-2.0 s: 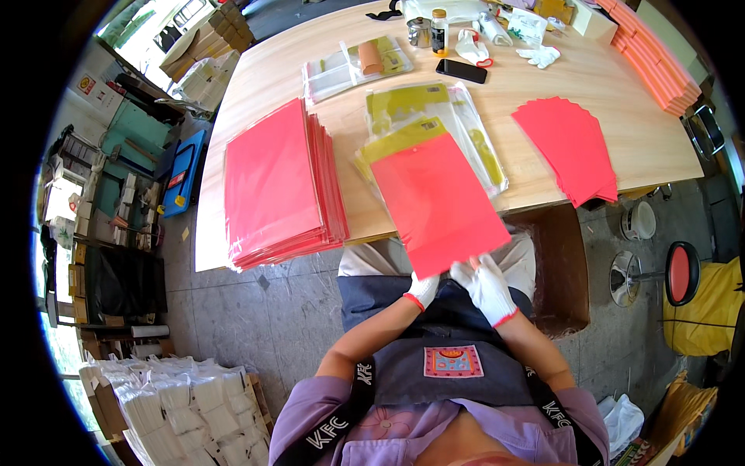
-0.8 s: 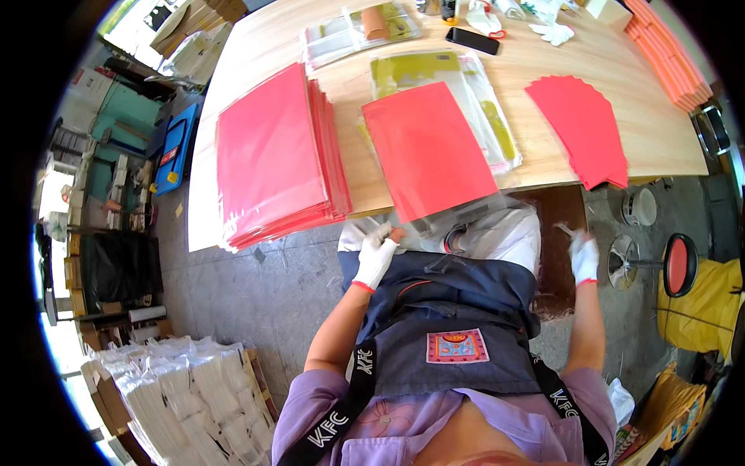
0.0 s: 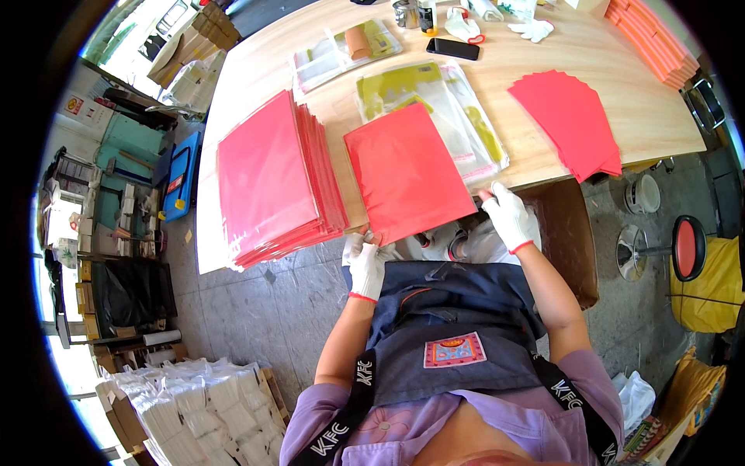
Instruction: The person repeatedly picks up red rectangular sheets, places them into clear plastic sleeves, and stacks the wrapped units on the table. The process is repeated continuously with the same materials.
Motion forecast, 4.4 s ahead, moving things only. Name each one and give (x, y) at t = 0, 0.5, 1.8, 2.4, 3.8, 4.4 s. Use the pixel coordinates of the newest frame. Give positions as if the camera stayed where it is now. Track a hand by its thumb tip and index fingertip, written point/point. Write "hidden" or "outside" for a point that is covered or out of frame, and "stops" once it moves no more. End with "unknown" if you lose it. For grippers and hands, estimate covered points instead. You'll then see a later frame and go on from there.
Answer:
red rectangular sheet: (409, 174) (276, 163) (267, 172) stops
clear plastic sleeve: (409, 174) (276, 163) (267, 172) stops
red rectangular sheet: hidden hidden (579, 122) (485, 237) (463, 212) (423, 159)
clear plastic sleeve: hidden hidden (425, 122) (413, 123) (399, 156) (423, 161)
left hand: (375, 236)/(373, 225) (240, 251)/(230, 228) (416, 185)/(419, 169) (392, 180)/(399, 168) (415, 216)/(427, 208) (436, 235)/(440, 227)
right hand: (481, 198)/(489, 204) (366, 192)/(358, 189) (606, 148)/(600, 145) (554, 248)/(540, 238) (507, 256)/(502, 252) (464, 215)/(454, 205)

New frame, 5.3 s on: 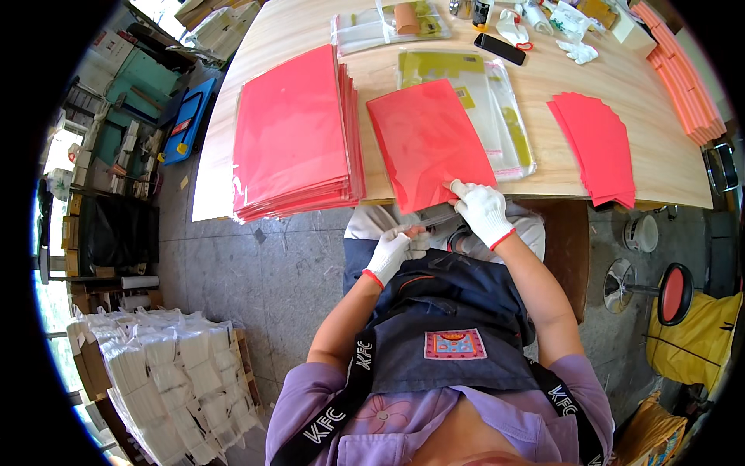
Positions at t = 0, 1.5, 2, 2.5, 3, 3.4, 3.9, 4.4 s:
red rectangular sheet: (430, 142) (426, 143) (427, 149) (421, 149) (430, 141) (296, 121) stops
clear plastic sleeve: (430, 147) (427, 148) (429, 154) (421, 149) (430, 141) (296, 121) stops
left hand: (413, 229)/(420, 229) (395, 219)/(400, 221) (393, 235)/(392, 230) (387, 216)/(383, 217) (407, 188)/(404, 166) (230, 185)/(229, 162) (353, 237)/(334, 214) (448, 145)/(446, 122)
right hand: (451, 202)/(454, 188) (412, 228)/(415, 217) (567, 303)/(570, 307) (479, 195)/(483, 181) (493, 178)/(495, 181) (370, 143)/(375, 149) (560, 186)/(559, 179) (613, 183)/(603, 183)

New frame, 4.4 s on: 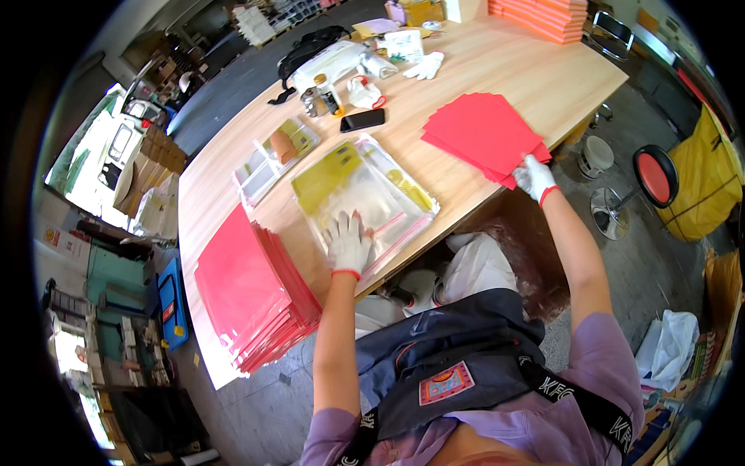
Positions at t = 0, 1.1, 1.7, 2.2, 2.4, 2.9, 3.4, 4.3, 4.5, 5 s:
red rectangular sheet: (494, 133) (434, 243) (425, 253) (384, 231) (372, 230) (374, 227) (374, 233) (364, 252) (314, 257) (239, 281)
clear plastic sleeve: (348, 203) (345, 207) (350, 220) (380, 229) (373, 235) (374, 232) (376, 237) (363, 252) (312, 257) (238, 281)
left hand: (369, 231)/(357, 213) (348, 250)/(353, 238) (377, 255)/(368, 246) (421, 290)/(422, 283) (400, 295)/(404, 289) (382, 301)/(390, 301) (375, 311)/(372, 308) (358, 307)/(347, 294) (310, 332)/(294, 312) (232, 350)/(223, 339)
right hand: (524, 152)/(518, 158) (498, 260)/(488, 250) (485, 276)/(476, 273) (438, 261)/(426, 262) (421, 286)/(413, 287) (395, 301)/(396, 293) (548, 265)/(548, 266) (432, 256)/(434, 264) (386, 266)/(381, 275) (275, 277)/(282, 243)

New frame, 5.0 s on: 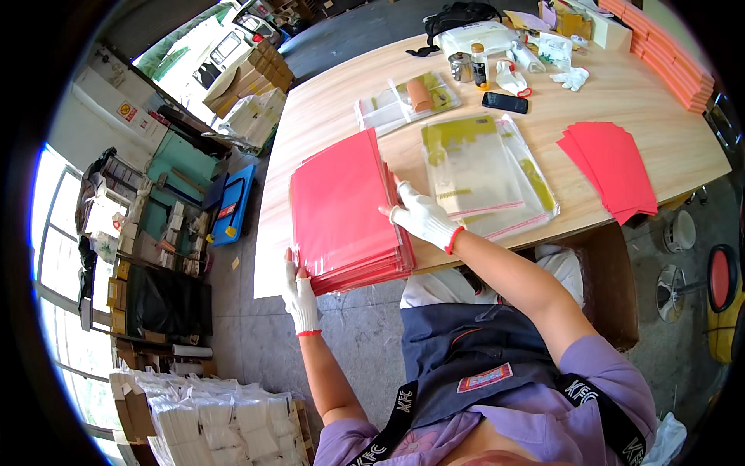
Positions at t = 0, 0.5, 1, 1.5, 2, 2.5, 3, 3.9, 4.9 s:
red rectangular sheet: hidden (621, 172) (621, 172) (617, 159) (555, 235) (545, 239) (542, 246) (488, 207) (486, 210)
clear plastic sleeve: hidden hidden (473, 169) (471, 168) (473, 171) (479, 175) (477, 185) (489, 211) (487, 215)
left hand: (300, 266)/(293, 252) (282, 291)/(274, 274) (393, 311)/(387, 298) (471, 212)/(464, 194) (468, 217)/(474, 205) (465, 208)/(474, 204) (475, 236)/(474, 213) (500, 275)/(507, 269) (460, 285)/(458, 284)
right hand: (387, 210)/(402, 181) (419, 214)/(417, 185) (625, 215)/(615, 218) (642, 190)/(638, 190) (620, 247)/(610, 242) (594, 280)/(588, 268) (590, 284)/(583, 274) (528, 264)/(516, 260) (617, 294)/(618, 295)

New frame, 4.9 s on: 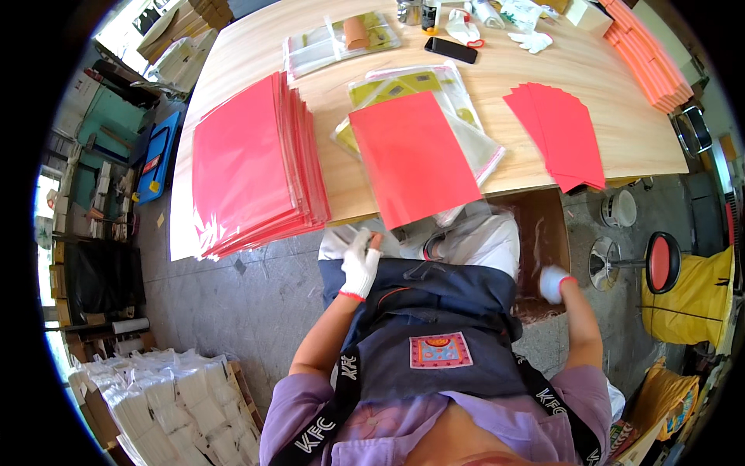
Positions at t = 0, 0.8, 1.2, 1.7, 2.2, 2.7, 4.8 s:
red rectangular sheet: (413, 158) (402, 166) (247, 160) stops
clear plastic sleeve: (414, 163) (401, 166) (247, 160) stops
red rectangular sheet: hidden hidden hidden (572, 136) (571, 138) (572, 126) (412, 153)
clear plastic sleeve: (477, 149) (477, 149) (477, 149) (477, 149) (441, 144) (417, 122) (414, 158)
left hand: (381, 239)/(379, 238) (368, 218)/(365, 201) (198, 238)/(192, 215) (254, 273)/(239, 265) (423, 189)/(422, 166) (393, 178)/(395, 163) (410, 236)/(418, 234)
right hand: (552, 259)/(553, 260) (468, 202)/(470, 211) (336, 177)/(329, 178) (519, 168)/(512, 162) (567, 173)/(553, 175) (591, 164)/(589, 163) (431, 238)/(422, 233)

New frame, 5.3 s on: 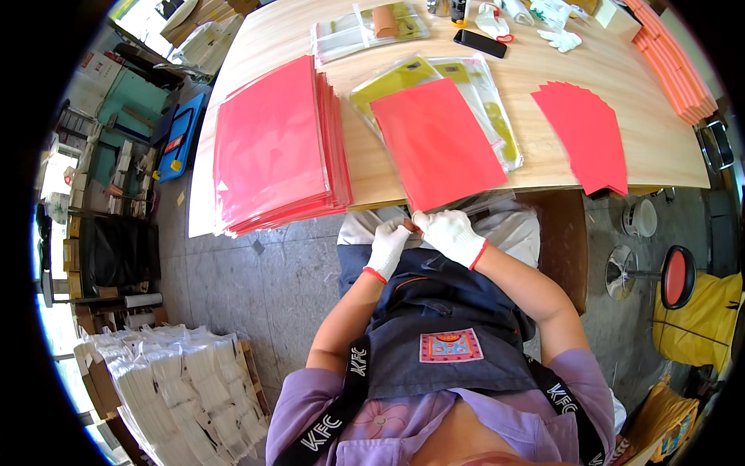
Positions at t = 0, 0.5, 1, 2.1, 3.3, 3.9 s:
red rectangular sheet: (438, 143) (435, 150) (426, 164) (271, 134) stops
clear plastic sleeve: (439, 148) (435, 155) (426, 164) (271, 134) stops
red rectangular sheet: hidden hidden hidden (606, 142) (602, 127) (498, 194)
clear plastic sleeve: (393, 89) (393, 89) (393, 89) (393, 89) (424, 121) (416, 119)
left hand: (409, 220)/(417, 224) (396, 230)/(395, 223) (397, 229)/(392, 221) (221, 238)/(206, 225) (407, 173)/(412, 159) (397, 165)/(410, 156)
right hand: (427, 228)/(430, 222) (557, 282)/(560, 278) (484, 211)/(494, 207) (419, 152)/(410, 159) (615, 168)/(615, 165) (551, 229)/(544, 216)

